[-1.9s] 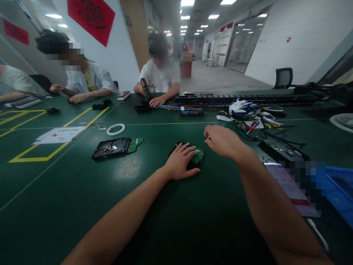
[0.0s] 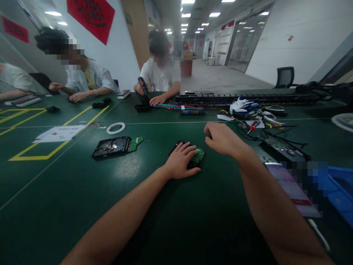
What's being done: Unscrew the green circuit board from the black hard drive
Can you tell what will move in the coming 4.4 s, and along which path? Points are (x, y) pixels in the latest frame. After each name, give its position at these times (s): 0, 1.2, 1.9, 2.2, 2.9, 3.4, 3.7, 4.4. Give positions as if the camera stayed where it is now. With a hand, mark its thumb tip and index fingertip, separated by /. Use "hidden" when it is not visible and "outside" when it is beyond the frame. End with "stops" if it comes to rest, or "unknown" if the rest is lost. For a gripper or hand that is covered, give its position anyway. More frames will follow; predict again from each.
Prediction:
right hand: (209, 136)/(205, 133) (201, 125)/(201, 132) (200, 128)/(203, 128) (203, 130)/(200, 128) (207, 127)/(201, 126) (207, 127)/(203, 124) (207, 127)/(204, 126) (205, 128)/(205, 127)

